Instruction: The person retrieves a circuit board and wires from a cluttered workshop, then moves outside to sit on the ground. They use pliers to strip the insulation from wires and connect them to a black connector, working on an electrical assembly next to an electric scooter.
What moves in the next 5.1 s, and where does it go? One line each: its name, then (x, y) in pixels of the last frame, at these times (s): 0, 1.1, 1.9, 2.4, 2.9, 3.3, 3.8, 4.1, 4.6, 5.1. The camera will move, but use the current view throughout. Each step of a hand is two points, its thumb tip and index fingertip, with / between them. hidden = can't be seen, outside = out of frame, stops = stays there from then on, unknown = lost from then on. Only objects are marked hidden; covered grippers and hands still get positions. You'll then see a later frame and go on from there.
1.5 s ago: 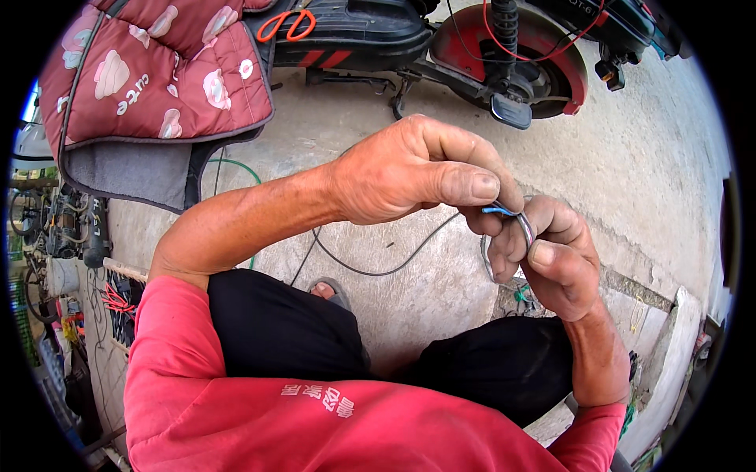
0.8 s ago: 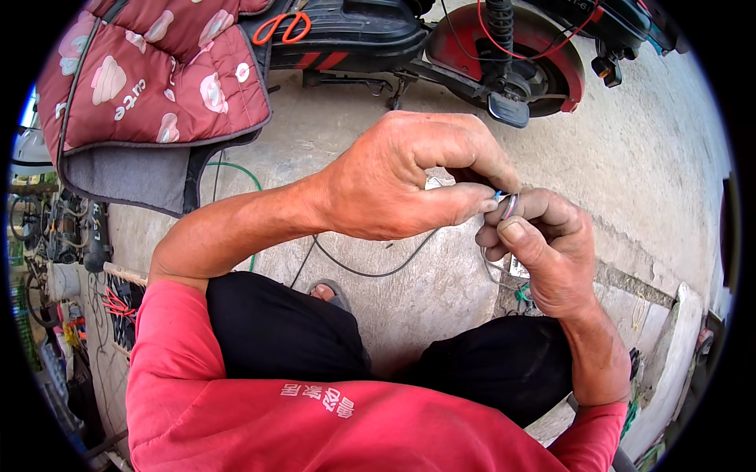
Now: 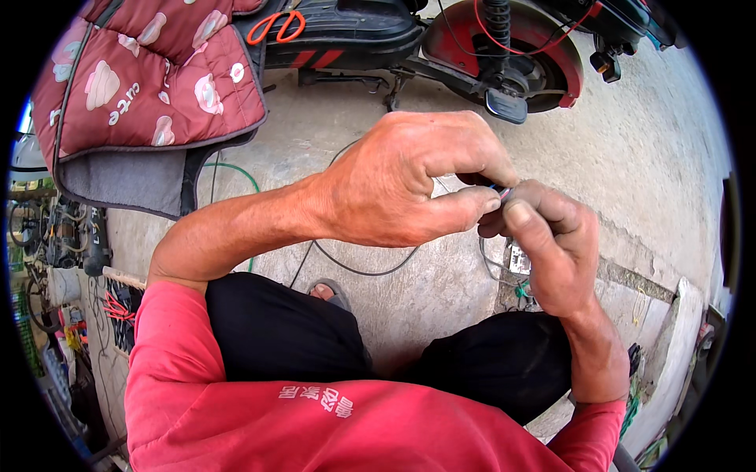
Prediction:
gray cable with red and blue wires: (504, 197) (495, 187) (487, 185) (489, 192) (506, 175) (515, 198) (478, 233) (472, 173) (503, 166) (492, 189)
left hand: (477, 200)/(508, 182) (477, 170)/(493, 163) (468, 167)/(474, 173) (472, 193)/(503, 177) (494, 196)/(490, 175) (476, 216)/(480, 193) (478, 197)/(462, 203) (491, 150)/(478, 142) (504, 157)/(502, 155) (509, 171)/(501, 160)
right hand: (509, 207)/(491, 212) (501, 200)/(500, 199) (486, 196)/(492, 210) (502, 194)/(502, 209) (516, 183)/(499, 192) (523, 203)/(500, 216) (496, 220)/(483, 239) (498, 167)/(476, 183) (504, 179)/(492, 202) (506, 187)/(496, 222)

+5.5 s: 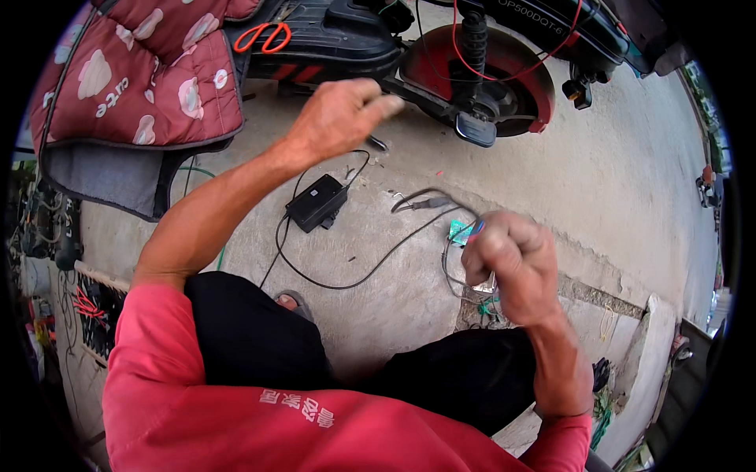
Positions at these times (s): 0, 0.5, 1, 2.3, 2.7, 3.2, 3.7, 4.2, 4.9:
gray cable with red and blue wires: (472, 216) (447, 266) (478, 259) (470, 235) (457, 236) (428, 337) (417, 376) (453, 246) (429, 307)
left hand: (393, 105)/(366, 106) (472, 237)/(453, 211) (464, 230)/(432, 250) (442, 246)/(445, 219) (438, 260)/(419, 238) (411, 349)/(384, 323) (389, 393)/(351, 361) (410, 246)/(405, 242) (394, 324)/(357, 296)
right hand: (483, 250)/(472, 274) (490, 225)/(463, 250) (484, 273)/(485, 296) (491, 226)/(488, 263) (457, 243)/(457, 272) (431, 345)/(457, 347) (435, 391)/(460, 382) (474, 247)/(478, 282) (438, 307)/(468, 327)

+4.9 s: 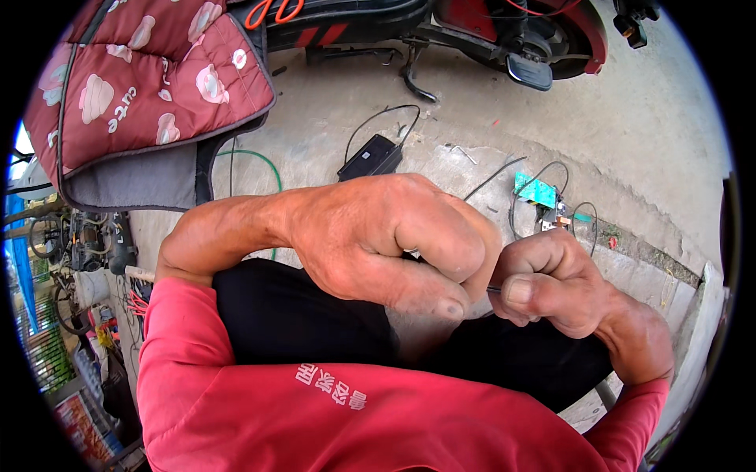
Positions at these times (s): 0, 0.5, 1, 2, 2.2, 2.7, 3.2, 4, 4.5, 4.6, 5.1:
gray cable with red and blue wires: (494, 289) (482, 305) (543, 201) (542, 149) (557, 146) (570, 129) (579, 130) (540, 145) (552, 135) (555, 153) (551, 176)
orange-handled scissors: (278, 7) (278, 7) (278, 7) outside outside (263, 30) (468, 179) (468, 186) (445, 61) (508, 82) (528, 119)
left hand: (451, 316)/(404, 283) (427, 331)/(377, 293) (459, 171)/(445, 246) (280, 6)/outside (291, 13)/(272, 1) (277, 35)/(284, 26) (459, 221)/(494, 166) (473, 212)/(485, 179) (490, 136)/(485, 57) (528, 151)/(529, 66) (517, 170)/(555, 107)
right hand: (505, 287)/(539, 308) (505, 311)/(542, 326) (577, 200)/(531, 182) (552, 148)/(533, 154) (563, 144)/(545, 150) (580, 129)/(556, 130) (587, 135)/(571, 133) (551, 152)/(546, 156) (561, 143)/(555, 153) (561, 153)/(557, 161) (548, 187)/(544, 187)

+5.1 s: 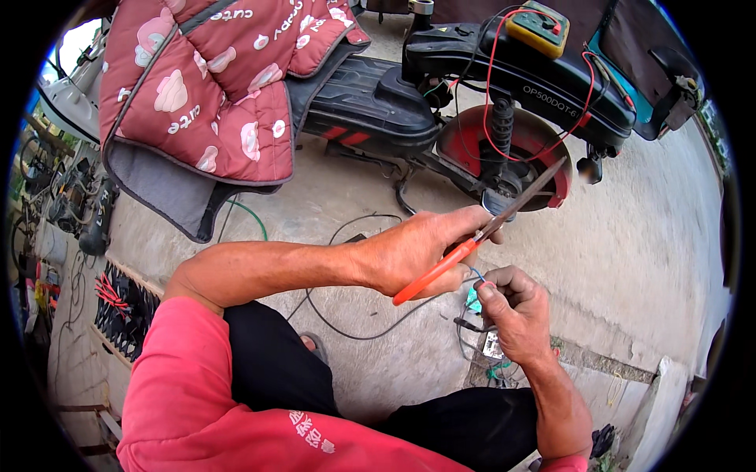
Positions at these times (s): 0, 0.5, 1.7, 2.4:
gray cable with red and blue wires: (483, 281) (458, 292) (509, 262) (528, 249)
orange-handled scissors: (472, 243) (468, 246) (449, 214) (452, 262)
left hand: (459, 274)/(492, 236) (455, 277)/(486, 240) (465, 254)/(471, 215) (446, 288)/(470, 251)
right hand: (482, 289)/(480, 290) (461, 299)/(461, 303) (514, 263)/(501, 270) (533, 249)/(517, 248)

